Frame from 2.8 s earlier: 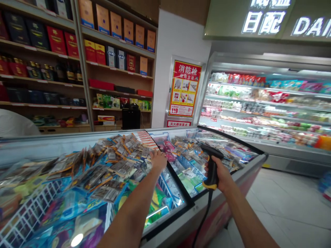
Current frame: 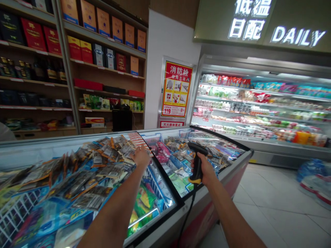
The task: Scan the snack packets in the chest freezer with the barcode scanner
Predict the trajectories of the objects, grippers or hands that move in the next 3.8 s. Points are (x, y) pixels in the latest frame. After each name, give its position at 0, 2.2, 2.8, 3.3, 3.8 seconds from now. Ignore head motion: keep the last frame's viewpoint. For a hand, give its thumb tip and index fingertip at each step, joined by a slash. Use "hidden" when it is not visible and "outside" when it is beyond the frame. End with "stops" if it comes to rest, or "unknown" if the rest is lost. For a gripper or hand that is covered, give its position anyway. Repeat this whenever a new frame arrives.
black and yellow barcode scanner: (198, 162) (188, 160) (193, 160) (209, 164) (203, 163)
clear snack packet with barcode label: hidden (157, 150) (133, 149) hidden hidden
left hand: (145, 152)/(144, 145) (157, 152)/(157, 149) (143, 149)/(141, 146) (185, 158)/(181, 154) (176, 153)/(177, 151)
right hand: (197, 153)/(195, 157) (188, 151)/(186, 156) (193, 151)/(192, 156) (208, 155)/(207, 160) (203, 154)/(201, 159)

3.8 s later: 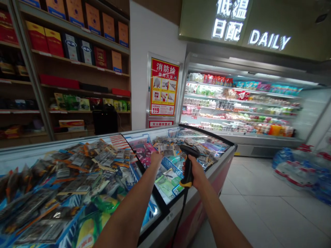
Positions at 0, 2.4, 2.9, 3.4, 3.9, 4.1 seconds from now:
black and yellow barcode scanner: (188, 165) (177, 164) (197, 164) (203, 164) (189, 165) (184, 165)
clear snack packet with orange edge: (162, 151) (127, 158) hidden hidden hidden hidden
left hand: (162, 154)/(163, 153) (122, 154)/(120, 153) (166, 158)/(164, 154) (190, 172)/(190, 165) (166, 164)/(162, 159) (163, 163)/(161, 158)
right hand: (188, 155)/(187, 161) (178, 154)/(176, 159) (197, 155)/(195, 161) (202, 155)/(201, 160) (188, 155)/(187, 160) (184, 155)/(183, 161)

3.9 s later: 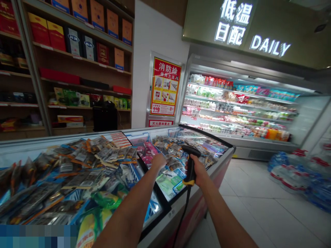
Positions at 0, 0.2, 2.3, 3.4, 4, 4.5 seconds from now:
black and yellow barcode scanner: (190, 164) (186, 163) (178, 161) (184, 163) (176, 165) (174, 165)
right hand: (190, 154)/(189, 159) (186, 154)/(185, 160) (178, 152)/(178, 157) (183, 154)/(182, 159) (175, 154)/(173, 159) (172, 154)/(170, 159)

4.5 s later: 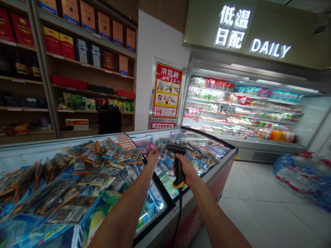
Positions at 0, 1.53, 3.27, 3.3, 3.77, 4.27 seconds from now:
black and yellow barcode scanner: (178, 165) (180, 163) (178, 152) (176, 153) (171, 159) (173, 159)
right hand: (176, 154)/(174, 159) (178, 154)/(176, 158) (178, 144)/(177, 148) (177, 145)/(175, 150) (171, 152)/(168, 156) (174, 152)/(171, 155)

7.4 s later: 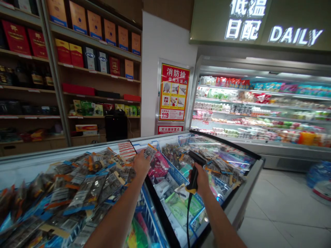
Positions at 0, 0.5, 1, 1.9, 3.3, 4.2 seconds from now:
black and yellow barcode scanner: (194, 172) (207, 169) (240, 160) (215, 160) (188, 199) (198, 195)
clear snack packet with orange edge: (150, 152) (133, 158) hidden hidden hidden hidden
left hand: (148, 155)/(145, 150) (149, 152)/(146, 144) (198, 150)/(190, 142) (187, 160)/(184, 154) unknown
right hand: (195, 163)/(193, 168) (207, 161)/(205, 164) (239, 154)/(236, 154) (213, 154)/(211, 157) (186, 183)/(181, 186) (195, 180)/(193, 186)

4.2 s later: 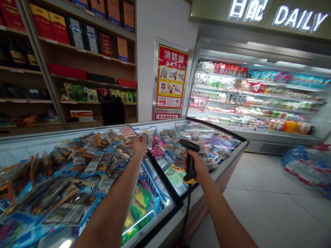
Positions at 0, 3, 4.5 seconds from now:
black and yellow barcode scanner: (190, 161) (184, 160) (197, 168)
left hand: (145, 139)/(145, 138) (162, 145)/(162, 143) (173, 143)/(172, 141)
right hand: (189, 150)/(187, 155) (183, 149)/(181, 155) (197, 156)/(194, 160)

